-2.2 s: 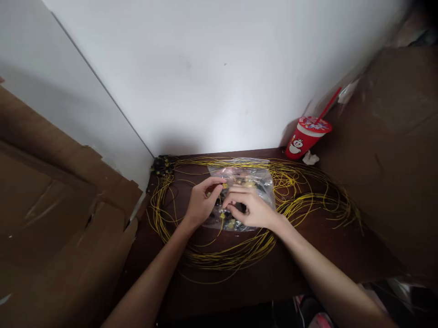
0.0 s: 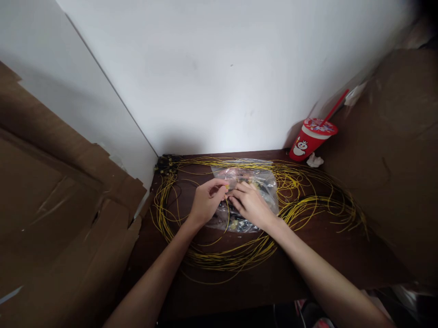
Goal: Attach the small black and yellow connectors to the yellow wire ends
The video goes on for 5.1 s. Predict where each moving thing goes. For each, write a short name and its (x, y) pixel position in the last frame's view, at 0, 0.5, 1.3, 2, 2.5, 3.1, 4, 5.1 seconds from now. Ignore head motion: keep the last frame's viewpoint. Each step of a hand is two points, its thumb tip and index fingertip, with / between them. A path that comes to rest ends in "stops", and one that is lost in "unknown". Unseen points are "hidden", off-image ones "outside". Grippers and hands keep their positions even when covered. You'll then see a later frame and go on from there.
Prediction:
thin yellow wire: (224, 231) (223, 232) (223, 230) (227, 231) (231, 231) (239, 232) (233, 229) (215, 101)
small yellow connector: (227, 188) (223, 187) (223, 189) (231, 199) (234, 201) (235, 200) hidden hidden
left hand: (227, 188)/(230, 187) (220, 187)/(225, 186) (223, 187)/(226, 185) (231, 191)/(233, 188) (234, 193)/(234, 187) (233, 191)/(234, 188) (227, 187)/(231, 186) (190, 169)/(193, 168)
right hand: (231, 197)/(227, 199) (230, 199)/(223, 196) (229, 193)/(230, 195) (236, 189)/(232, 192) (235, 189)/(234, 188) (235, 187)/(235, 189) (230, 191)/(227, 200) (236, 68)/(206, 90)

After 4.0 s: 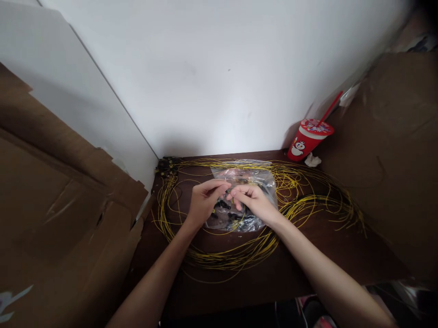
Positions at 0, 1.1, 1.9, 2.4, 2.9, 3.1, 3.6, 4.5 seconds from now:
thin yellow wire: (234, 229) (214, 105) (257, 168) (237, 168) (277, 148) (275, 159) (269, 162) hidden
left hand: (227, 187)/(231, 187) (191, 170)/(194, 170) (219, 184)/(224, 186) (199, 168)/(203, 169) (175, 157)/(178, 159) (178, 161)/(179, 161) (176, 161)/(178, 158) (178, 178)/(179, 178)
right hand: (230, 191)/(227, 200) (233, 76)/(206, 96) (291, 156)/(292, 145) (274, 167)/(270, 173) unknown

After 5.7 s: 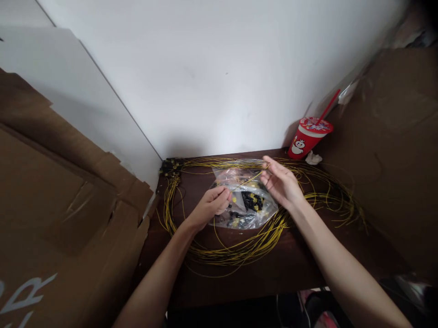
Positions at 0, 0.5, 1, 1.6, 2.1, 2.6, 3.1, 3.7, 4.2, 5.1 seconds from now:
thin yellow wire: (246, 181) (241, 192) (257, 184) (246, 169) (257, 186) (271, 195) (264, 184) (254, 179) (267, 186) (249, 168)
left hand: (232, 191)/(228, 203) (240, 195)/(238, 206) (248, 202)/(246, 213) (248, 201)/(248, 210) (255, 206)/(256, 216) (261, 216)/(264, 227) (255, 210)/(258, 220) (250, 202)/(252, 211) (252, 205)/(255, 214) (232, 188)/(236, 197)
right hand: (269, 166)/(266, 160) (242, 195)/(237, 185) (270, 166)/(270, 166) (240, 197)/(238, 199) (262, 171)/(261, 174) (304, 155)/(303, 162) (291, 159)/(279, 159) (249, 190)/(252, 196) (294, 156)/(293, 161) (282, 161)/(276, 162)

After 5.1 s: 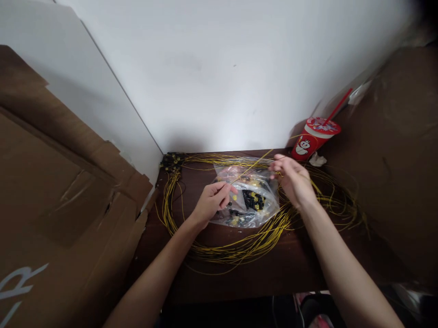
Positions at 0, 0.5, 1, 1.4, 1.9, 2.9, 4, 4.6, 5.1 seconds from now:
thin yellow wire: (252, 166) (274, 195) (274, 213) (277, 214) stops
left hand: (233, 185)/(237, 195) (239, 197)/(242, 207) (234, 189)/(234, 197) (235, 190)/(234, 191) (237, 190)/(235, 189) (235, 191)/(237, 191) (234, 191)/(235, 195) (228, 203)/(233, 203) (234, 192)/(236, 187)
right hand: (287, 159)/(280, 161) (244, 191)/(240, 189) (241, 190)/(238, 191) (242, 188)/(240, 190) (242, 191)/(239, 194) (243, 193)/(242, 197) (240, 191)/(238, 193) (245, 190)/(243, 193) (244, 191)/(243, 195)

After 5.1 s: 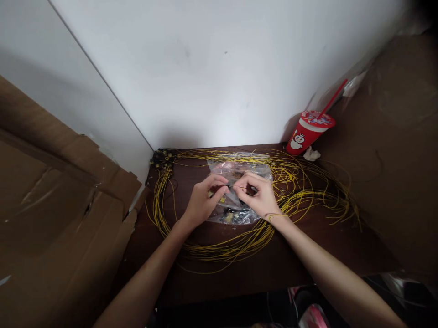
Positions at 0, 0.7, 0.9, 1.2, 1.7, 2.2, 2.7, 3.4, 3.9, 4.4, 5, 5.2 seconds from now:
thin yellow wire: (272, 214) (272, 215) (272, 215) (275, 213) (278, 211) stops
left hand: (227, 189)/(229, 184) (233, 196)/(234, 185) (231, 192)/(233, 185) (230, 190)/(233, 182) (230, 191)/(235, 185) (231, 190)/(234, 185) (230, 190)/(237, 186) (232, 192)/(239, 188) (232, 191)/(237, 187) (233, 193)/(240, 190) (231, 189)/(233, 183) (233, 191)/(235, 185)
right hand: (237, 187)/(236, 192) (238, 188)/(239, 193) (238, 186)/(236, 191) (235, 185)/(232, 185) (234, 190)/(238, 184) (233, 187)/(239, 186) (234, 190)/(238, 194) (237, 193)/(239, 196) (236, 190)/(238, 193) (236, 192)/(239, 195) (235, 187)/(234, 186) (235, 186)/(236, 182)

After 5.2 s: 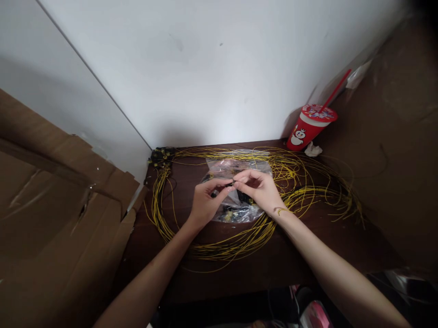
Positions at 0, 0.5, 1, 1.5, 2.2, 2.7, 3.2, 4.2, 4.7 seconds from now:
right hand: (233, 184)/(235, 181) (232, 185)/(234, 185) (235, 184)/(238, 189) (234, 183)/(238, 188) (236, 181)/(238, 185) (233, 185)/(235, 189) (234, 187)/(237, 190) (232, 189)/(241, 182) (232, 184)/(232, 185)

